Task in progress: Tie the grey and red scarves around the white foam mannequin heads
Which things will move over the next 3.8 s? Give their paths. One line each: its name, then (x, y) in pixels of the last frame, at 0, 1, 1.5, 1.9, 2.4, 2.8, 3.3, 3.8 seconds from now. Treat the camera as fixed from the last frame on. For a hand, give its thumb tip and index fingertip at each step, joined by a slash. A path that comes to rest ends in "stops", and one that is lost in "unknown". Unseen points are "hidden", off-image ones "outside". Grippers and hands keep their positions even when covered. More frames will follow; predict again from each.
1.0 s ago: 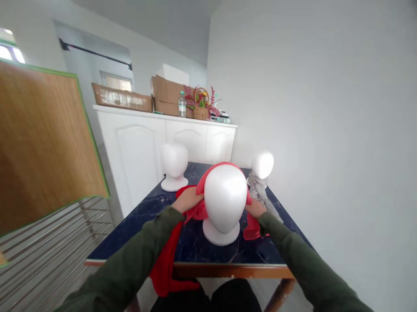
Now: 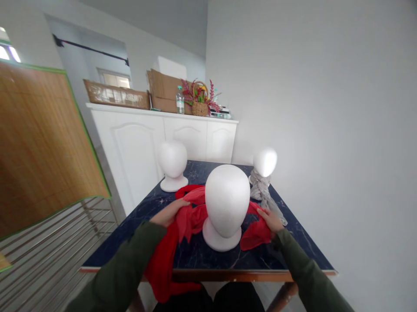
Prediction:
white foam mannequin head: (226, 203) (226, 203) (226, 203) (218, 201) (208, 199) (216, 198) (275, 182) (279, 183)
coral red sheer scarf: (195, 212) (212, 244) (220, 256) (214, 262) (207, 271) (220, 255) (268, 213) (269, 217)

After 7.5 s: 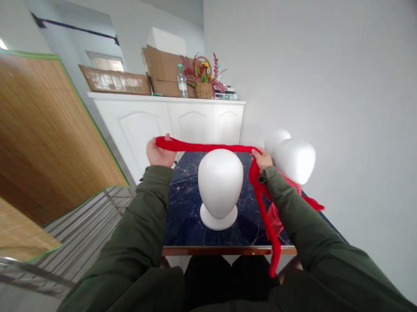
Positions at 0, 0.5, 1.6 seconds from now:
bright red scarf: (235, 148) (246, 203) (218, 230)
left hand: (154, 142)/(166, 138) (189, 225)/(196, 228) (218, 229)/(214, 213)
right hand: (251, 153)/(249, 154) (248, 208)/(250, 201) (215, 234)/(214, 218)

